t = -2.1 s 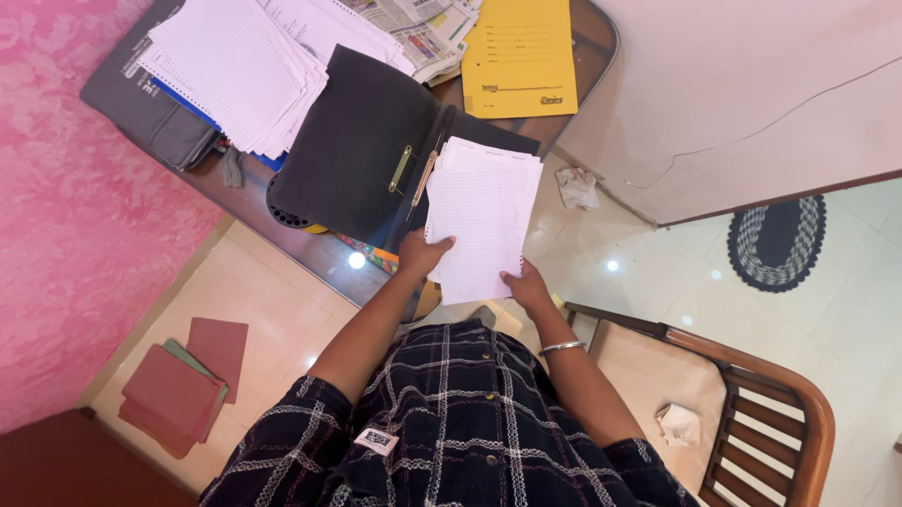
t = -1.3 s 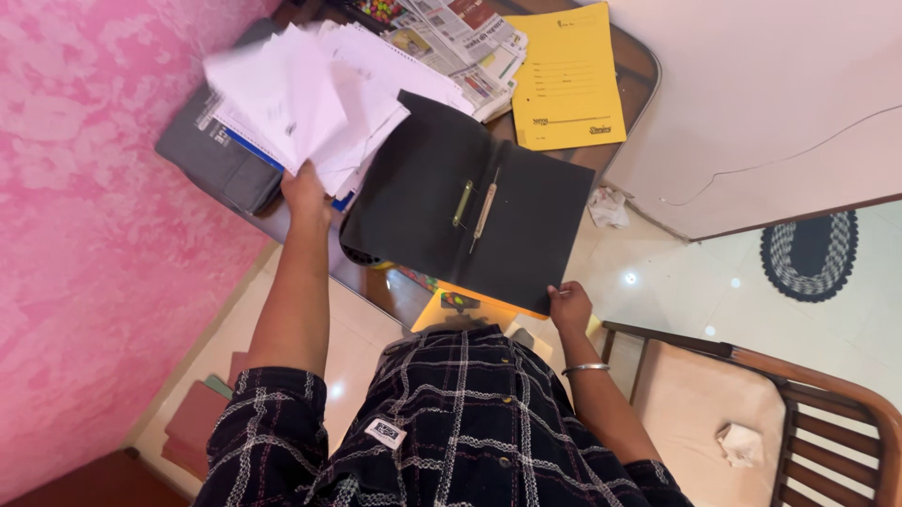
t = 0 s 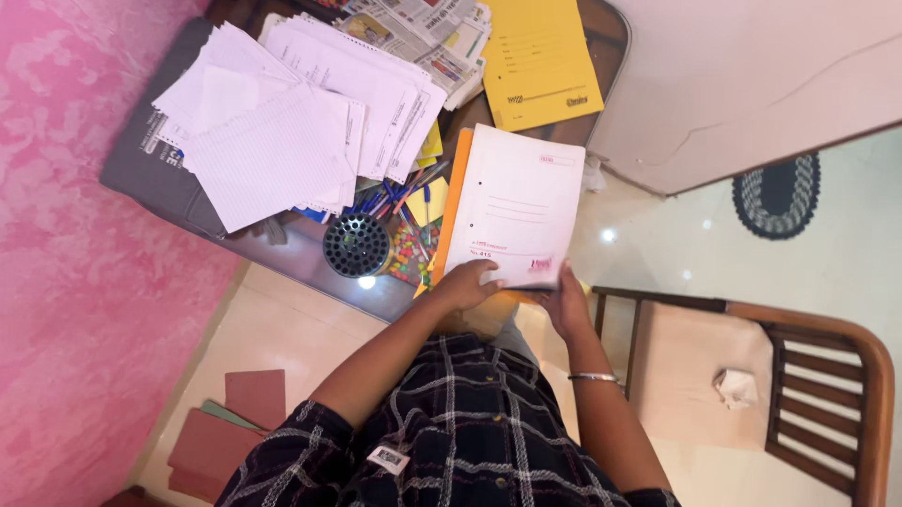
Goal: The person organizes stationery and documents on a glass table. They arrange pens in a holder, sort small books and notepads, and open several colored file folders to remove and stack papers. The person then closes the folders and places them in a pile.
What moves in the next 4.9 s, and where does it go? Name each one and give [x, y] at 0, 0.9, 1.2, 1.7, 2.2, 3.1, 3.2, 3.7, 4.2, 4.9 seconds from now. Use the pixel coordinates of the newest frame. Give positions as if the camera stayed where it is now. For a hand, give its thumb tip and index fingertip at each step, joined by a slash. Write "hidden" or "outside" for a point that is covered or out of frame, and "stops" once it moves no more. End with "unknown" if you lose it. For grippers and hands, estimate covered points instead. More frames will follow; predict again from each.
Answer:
white file folder with black inside: [514, 208] [580, 67] [565, 26] outside [560, 25] stops
orange file folder: [452, 204] [452, 204] [452, 204] [452, 204] [502, 198] [467, 163] [468, 162] [492, 151] stops
printed sheets with seal and three black bars: hidden hidden hidden hidden hidden [518, 183] [518, 183] [517, 183] [559, 190] [294, 51]
left hand: [502, 284]/[495, 267] [500, 154]/[494, 149] [500, 119]/[496, 111] [505, 108]/[505, 92] [492, 261]/[480, 215] [454, 258]/[459, 268] [478, 265]/[474, 263] [512, 263]/[505, 241] [512, 222]/[513, 231] [329, 122]/[320, 121]
right hand: [567, 263]/[545, 260] [631, 172]/[612, 165] [602, 193]/[594, 195] [596, 209]/[588, 211] [558, 226]/[555, 226] [553, 239]/[559, 238] [557, 234]/[559, 239] [544, 219]/[546, 220] [608, 216]/[580, 202] [563, 227]/[561, 228]

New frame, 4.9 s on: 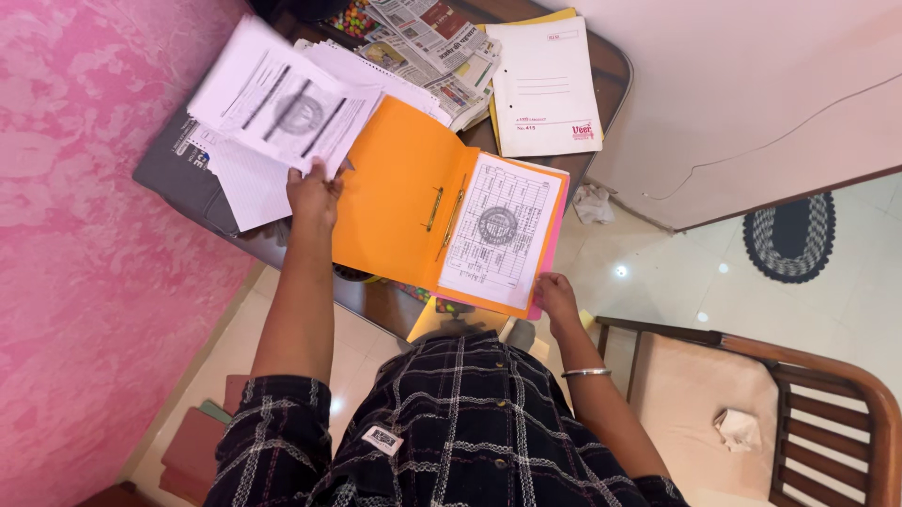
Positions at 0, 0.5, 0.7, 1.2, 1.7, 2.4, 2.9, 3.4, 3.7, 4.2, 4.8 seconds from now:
orange file folder: [443, 214] [443, 214] [443, 214] [443, 214] [443, 214] [443, 214] [443, 214] [443, 214] [443, 214] [453, 229] [502, 234]
printed sheets with seal and three black bars: [286, 101] [276, 122] [276, 122] [276, 122] [276, 122] [276, 122] [276, 122] [276, 122] [276, 122] hidden hidden
bunch of printed table forms with seal: [498, 228] [498, 228] [493, 235] [509, 253] [513, 239] [508, 238] [509, 237] [523, 211] [335, 82] [278, 104] [278, 104]
left hand: [319, 162]/[312, 158] [449, 235]/[450, 223] [467, 303]/[463, 268] [478, 300]/[442, 260] [483, 287]/[460, 261] [479, 282]/[449, 265] [473, 277]/[443, 271] [473, 249]/[471, 247] [336, 151]/[331, 141] [343, 184]/[346, 188] [490, 290]/[484, 273]
right hand: [540, 278]/[539, 277] [520, 269]/[527, 276] [521, 273]/[528, 277] [533, 291]/[534, 288] [530, 288]/[536, 287] [530, 289]/[547, 281] [528, 295]/[541, 283] [576, 281]/[571, 283] [555, 288]/[561, 291] [550, 293]/[561, 296] [541, 266]/[531, 263]

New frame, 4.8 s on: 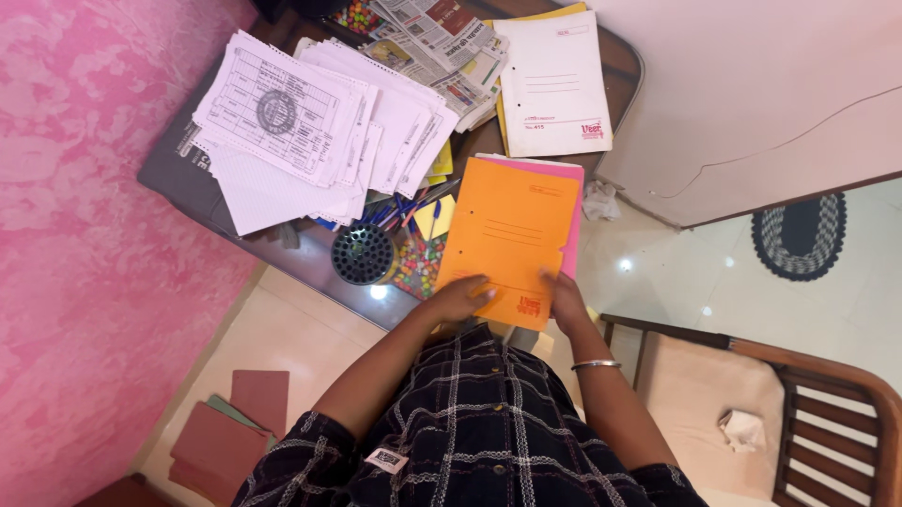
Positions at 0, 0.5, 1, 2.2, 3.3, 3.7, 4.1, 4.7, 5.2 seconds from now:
orange file folder: [509, 241] [541, 204] [593, 65] [551, 79] stops
pink file folder: [574, 230] [574, 230] [574, 230] [552, 213] [444, 217] stops
bunch of printed sheets with seal and dark band: hidden hidden hidden [565, 227] [514, 227] [472, 173] [296, 109] [185, 110] [185, 110]
left hand: [494, 294]/[487, 277] [465, 249]/[463, 236] [516, 139]/[512, 123] [488, 297]/[477, 268] [492, 259]/[477, 243] [437, 214]/[428, 202] [306, 153]/[298, 151] [475, 284]/[461, 255] [483, 273]/[480, 259]
right hand: [546, 269]/[535, 267] [582, 244]/[569, 236] [581, 252]/[573, 254] [566, 242]/[544, 247] [550, 266]/[553, 257] [560, 255]/[557, 257] [547, 268]/[556, 263] [544, 275]/[557, 269] [548, 269]/[548, 273]

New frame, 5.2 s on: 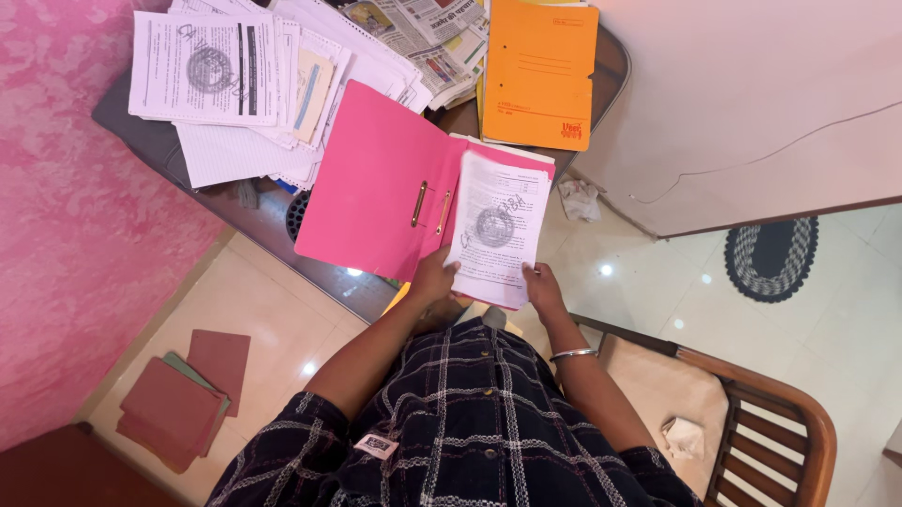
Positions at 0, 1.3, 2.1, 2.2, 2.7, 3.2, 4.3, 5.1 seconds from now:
pink file folder: [423, 206] [479, 216] [499, 199] [496, 200] [523, 88] [537, 60] stops
white file folder with red logo and black inside: hidden [550, 201] [550, 201] [550, 201] [550, 201] [534, 165] [480, 209] [492, 215]
bunch of printed sheets with seal and large handwriting: [496, 228] [244, 73] stops
left hand: [459, 265]/[457, 250] [412, 199]/[434, 197] [446, 241]/[437, 222] [441, 234]/[432, 214] [440, 162]/[430, 135] [482, 121]/[459, 79] [441, 207]/[442, 204] [419, 167]/[424, 149]
right hand: [525, 266]/[525, 269] [542, 275]/[549, 284] [529, 256]/[529, 261] [533, 255]/[528, 264] [538, 258]/[542, 255] [534, 265]/[536, 258] [571, 243]/[533, 229] [583, 230]/[575, 216]

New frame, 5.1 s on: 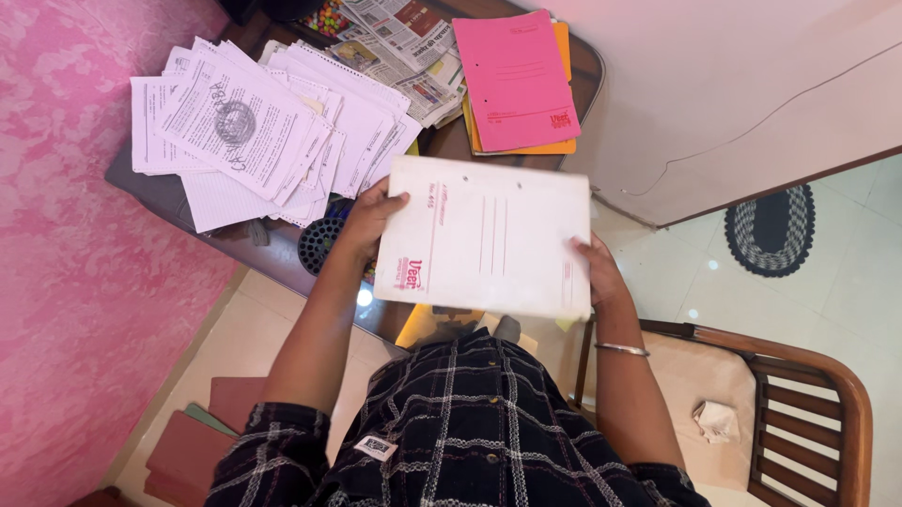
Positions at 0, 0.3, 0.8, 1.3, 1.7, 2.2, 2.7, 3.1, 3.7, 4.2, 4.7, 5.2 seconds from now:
white file folder with red logo and black inside: [483, 237] [472, 199] [471, 220] [414, 207] stops
bunch of printed documents with heading and seal: hidden hidden hidden [476, 229] [475, 227] [486, 230] [483, 228] [310, 91] [223, 123] [223, 123] [223, 123] hidden
bunch of sheets with handwritten table: hidden hidden hidden hidden hidden hidden hidden [477, 234] [479, 228] [486, 228] [290, 114] [244, 130]
left hand: [408, 197]/[412, 178] [417, 242]/[399, 224] [416, 285]/[390, 249] [410, 270]/[415, 302] [449, 269]/[421, 241] [462, 282]/[437, 254] [443, 255]/[440, 242] [316, 162]/[316, 160] [440, 270]/[422, 235] [438, 243]/[440, 228] [278, 165]/[280, 161] [297, 186]/[270, 182]
right hand: [576, 239]/[567, 227] [551, 241]/[558, 218] [522, 253]/[516, 232] [517, 268]/[519, 248] [509, 277]/[509, 264] [513, 279]/[508, 272] [512, 284]/[509, 274] [518, 283]/[511, 277] [516, 281]/[509, 274] [517, 284]/[510, 278] [513, 282]/[508, 277] [516, 276]/[517, 270]

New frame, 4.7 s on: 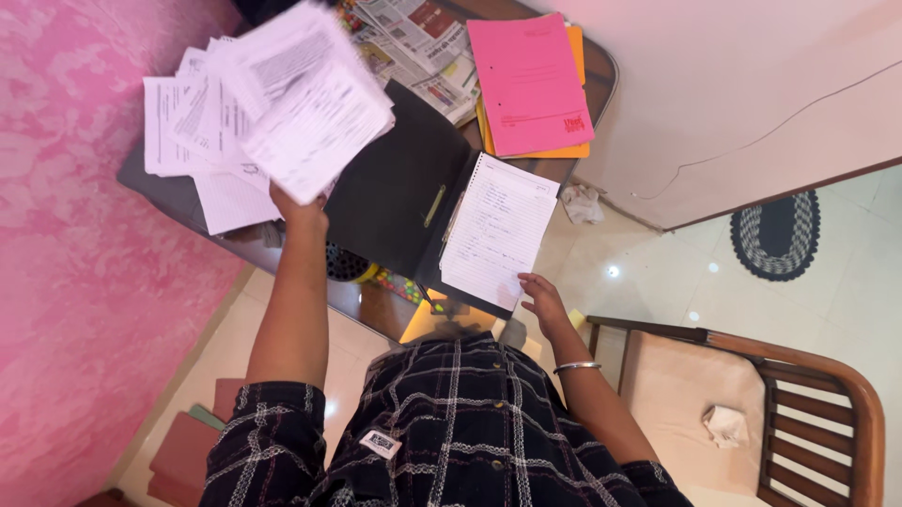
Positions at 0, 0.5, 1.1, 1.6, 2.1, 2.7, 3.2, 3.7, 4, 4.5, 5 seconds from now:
white file folder with red logo and black inside: [437, 208] [437, 208] [437, 208] [437, 208] [437, 208] [437, 208] [456, 203] [518, 221] [552, 193] [628, 184] [681, 40]
bunch of sheets with handwritten table: [307, 110] [262, 126] [248, 150] stops
bunch of handwritten lined notebook sheets: [498, 231] [498, 231] [519, 246] [521, 255] [531, 262] [374, 129] [313, 103] stops
left hand: [293, 162]/[296, 157] [311, 183]/[285, 178] [470, 291]/[459, 256] [478, 269]/[457, 253] [496, 278]/[495, 296] [338, 154]/[329, 144] [385, 161]/[388, 165] [488, 284]/[486, 273] [474, 255]/[452, 231] [495, 253]/[483, 241] [517, 193]/[510, 183]
right hand: [526, 282]/[520, 277] [528, 276]/[529, 271] [554, 290]/[550, 287] [571, 289]/[557, 285] [575, 285]/[565, 273] [562, 279]/[557, 275] [549, 281]/[551, 271] [553, 269]/[540, 264] [550, 271]/[546, 255] [578, 232]/[571, 236] [639, 184]/[627, 183]

